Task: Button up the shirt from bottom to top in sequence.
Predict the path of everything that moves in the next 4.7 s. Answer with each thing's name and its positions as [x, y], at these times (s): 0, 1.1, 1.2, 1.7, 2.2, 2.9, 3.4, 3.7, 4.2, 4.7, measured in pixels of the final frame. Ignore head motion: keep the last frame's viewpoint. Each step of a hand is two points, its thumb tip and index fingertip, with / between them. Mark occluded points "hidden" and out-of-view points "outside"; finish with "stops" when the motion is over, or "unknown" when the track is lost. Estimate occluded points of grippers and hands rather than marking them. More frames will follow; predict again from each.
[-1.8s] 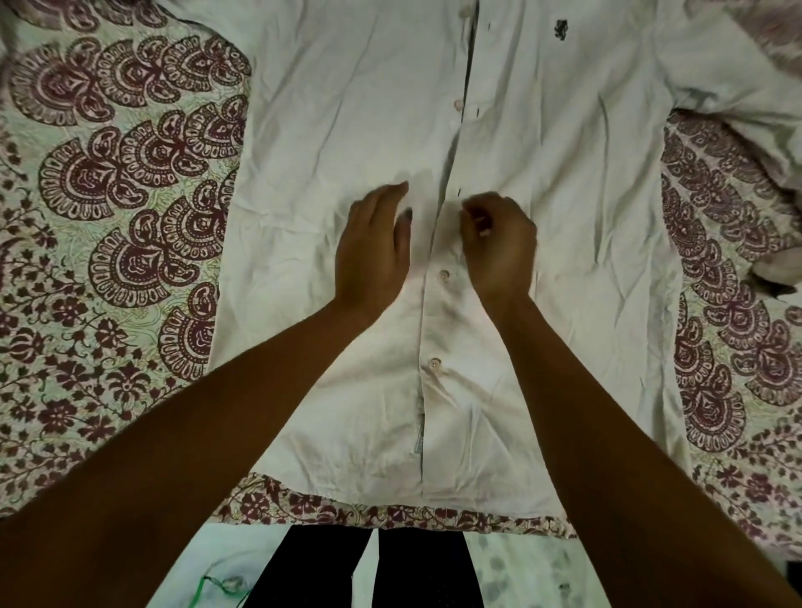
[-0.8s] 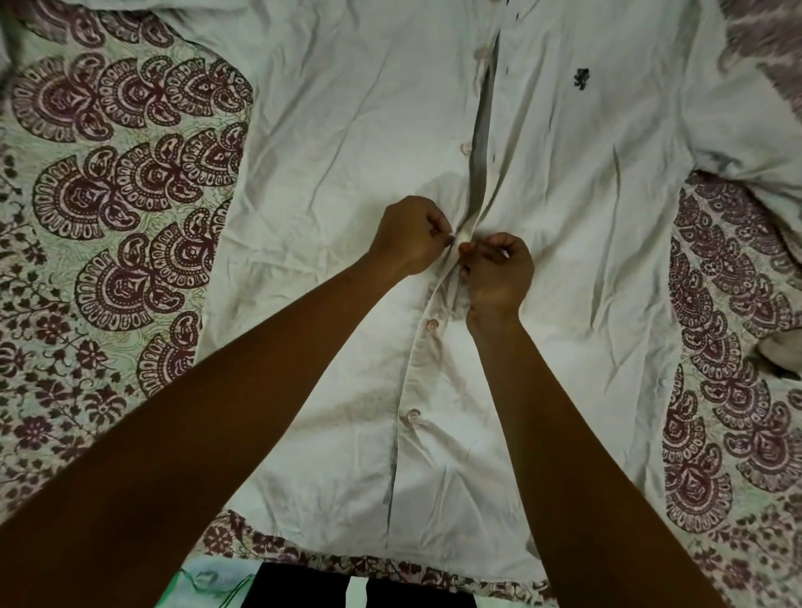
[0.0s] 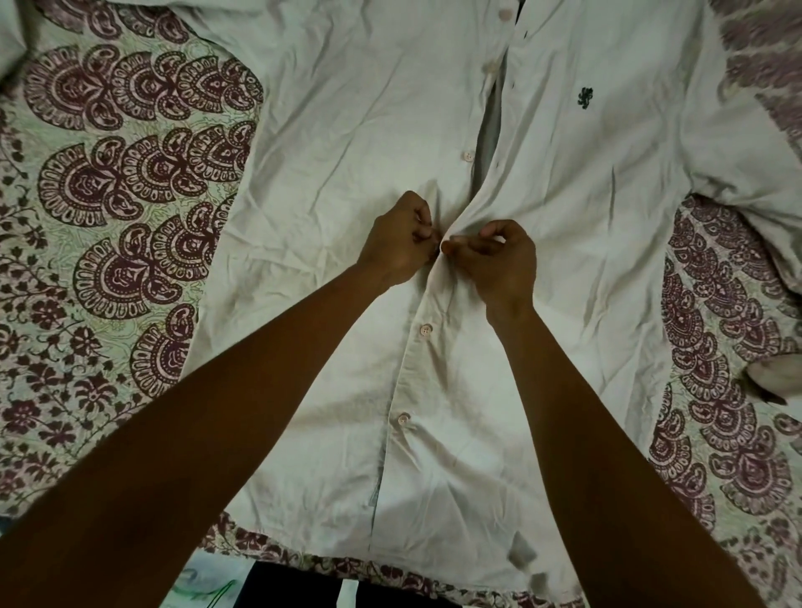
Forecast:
left hand: [431, 245]/[429, 226] [428, 243]/[422, 227] [421, 244]/[429, 230] [432, 239]/[428, 224] [411, 203]/[385, 165] [455, 147]/[472, 145] [466, 154]/[466, 158] [468, 162]/[476, 156] [467, 164]/[459, 140] [465, 167]/[462, 144]
right hand: [442, 248]/[477, 238] [441, 246]/[465, 240] [441, 250]/[470, 244] [442, 245]/[472, 244] [483, 168]/[492, 170] [459, 174]/[476, 168] [488, 171]/[490, 162] [484, 175]/[481, 160] [482, 169]/[474, 161] [479, 167]/[475, 165]

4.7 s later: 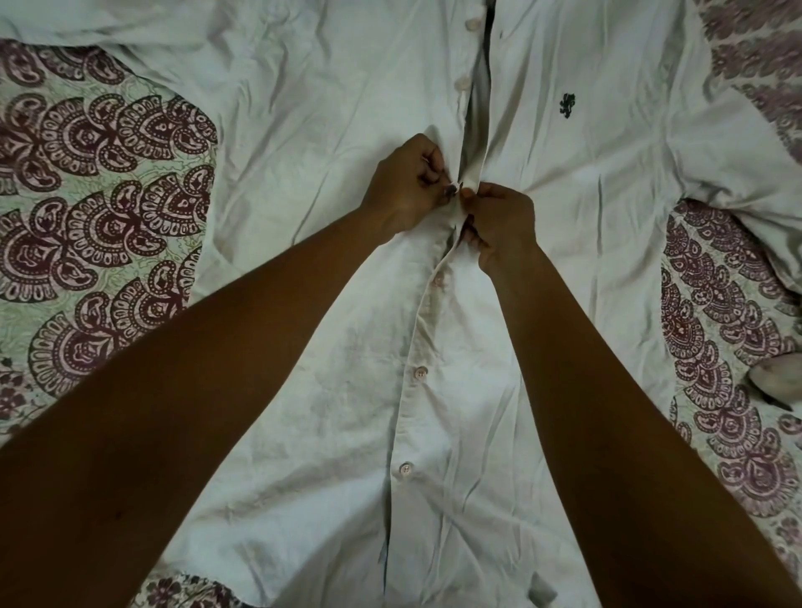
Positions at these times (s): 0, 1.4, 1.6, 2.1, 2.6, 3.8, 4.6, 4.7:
left hand: [446, 194]/[440, 173] [440, 186]/[427, 158] [451, 193]/[433, 158] [424, 195]/[423, 166] [433, 178]/[423, 157] [444, 66]/[449, 60] [469, 95]/[475, 91] [465, 96]/[474, 90]
right hand: [460, 192]/[457, 193] [447, 186]/[451, 200] [442, 181]/[452, 194] [443, 180]/[460, 195] [447, 192]/[477, 176] [475, 84]/[483, 86] [486, 108]/[485, 93] [484, 105]/[481, 92]

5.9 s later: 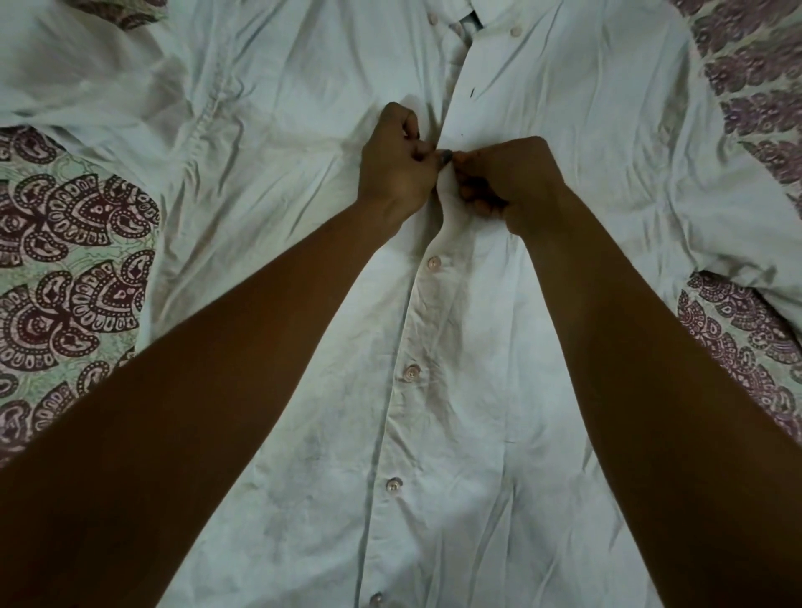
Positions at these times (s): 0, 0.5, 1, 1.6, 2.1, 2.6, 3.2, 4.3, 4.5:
left hand: [436, 162]/[417, 142] [435, 132]/[443, 106] [461, 115]/[471, 55] [456, 70]/[454, 63] [454, 82]/[459, 84] [463, 71]/[459, 108] [453, 83]/[447, 83] [430, 95]/[419, 72] [435, 91]/[417, 69]
right hand: [453, 159]/[463, 175] [477, 168]/[470, 175] [499, 107]/[491, 99] [473, 107]/[477, 112] [479, 110]/[467, 110] [468, 100]/[465, 100] [464, 88]/[460, 110] [457, 94]/[463, 118] [457, 89]/[466, 99]

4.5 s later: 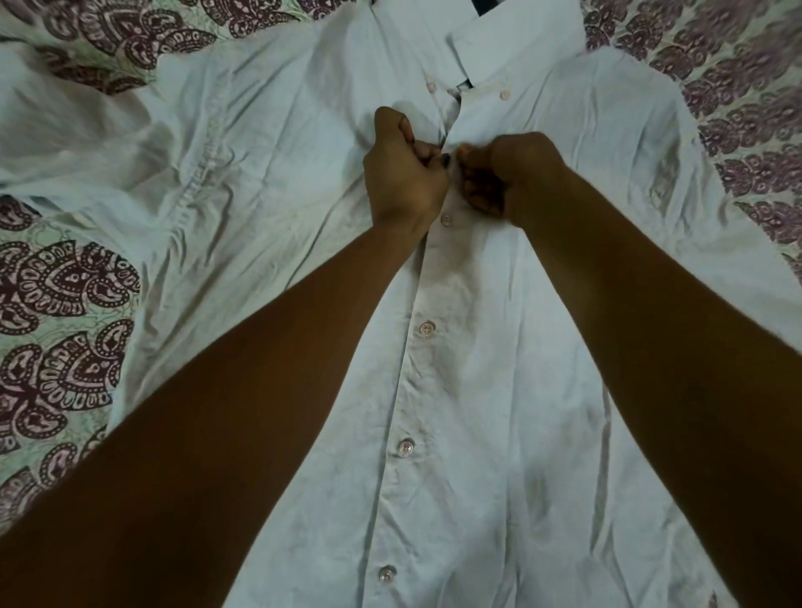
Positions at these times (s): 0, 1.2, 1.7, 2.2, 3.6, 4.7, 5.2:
white button-up shirt: [409, 426] [407, 428] [409, 428] [409, 417] [416, 389] stops
left hand: [430, 153]/[412, 137] [444, 165]/[453, 152] [449, 167]/[444, 165] [434, 62]/[447, 57] [460, 87]/[474, 74] [461, 88]/[466, 70] [443, 83]/[441, 58]
right hand: [452, 152]/[461, 164] [460, 167]/[466, 178] [475, 178]/[469, 177] [465, 77]/[502, 83] [478, 82]/[480, 79] [486, 85]/[475, 81] [484, 94]/[464, 98]

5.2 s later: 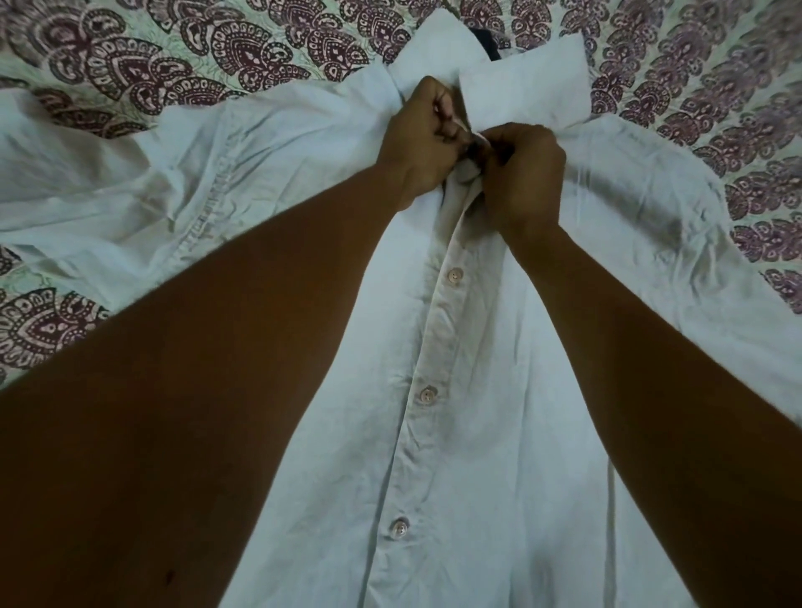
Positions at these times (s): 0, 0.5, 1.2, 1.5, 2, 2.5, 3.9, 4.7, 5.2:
left hand: [452, 141]/[451, 119] [453, 149]/[449, 123] [462, 145]/[482, 123] [478, 125]/[483, 117] [476, 121]/[475, 120] [486, 126]/[486, 121] [498, 119]/[491, 113] [484, 120]/[476, 114] [498, 104]/[487, 110]
right hand: [493, 154]/[472, 156] [476, 144]/[473, 145] [484, 154]/[486, 143] [486, 147]/[483, 144] [490, 143]/[487, 137] [503, 144]/[491, 137] [503, 145]/[488, 137] [492, 139]/[495, 137] [494, 117]/[509, 124]

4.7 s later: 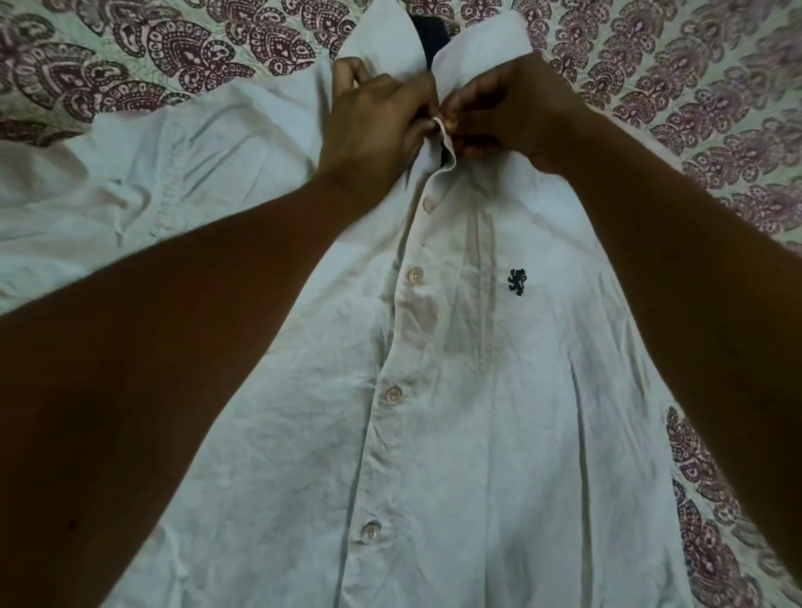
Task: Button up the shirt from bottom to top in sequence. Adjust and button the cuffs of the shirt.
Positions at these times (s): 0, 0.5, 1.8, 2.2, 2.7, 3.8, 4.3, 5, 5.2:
white button-up shirt: [385, 445] [383, 443] [382, 440] [383, 436] [382, 433] [379, 544] [379, 544] [347, 493] [328, 472]
left hand: [432, 108]/[425, 102] [443, 90]/[437, 98] [425, 41]/[408, 32] outside [421, 198]/[428, 149] unknown
right hand: [443, 127]/[445, 125] [444, 105]/[456, 111] [401, 177]/[436, 125] [400, 183]/[433, 117] [409, 200]/[462, 122] unknown

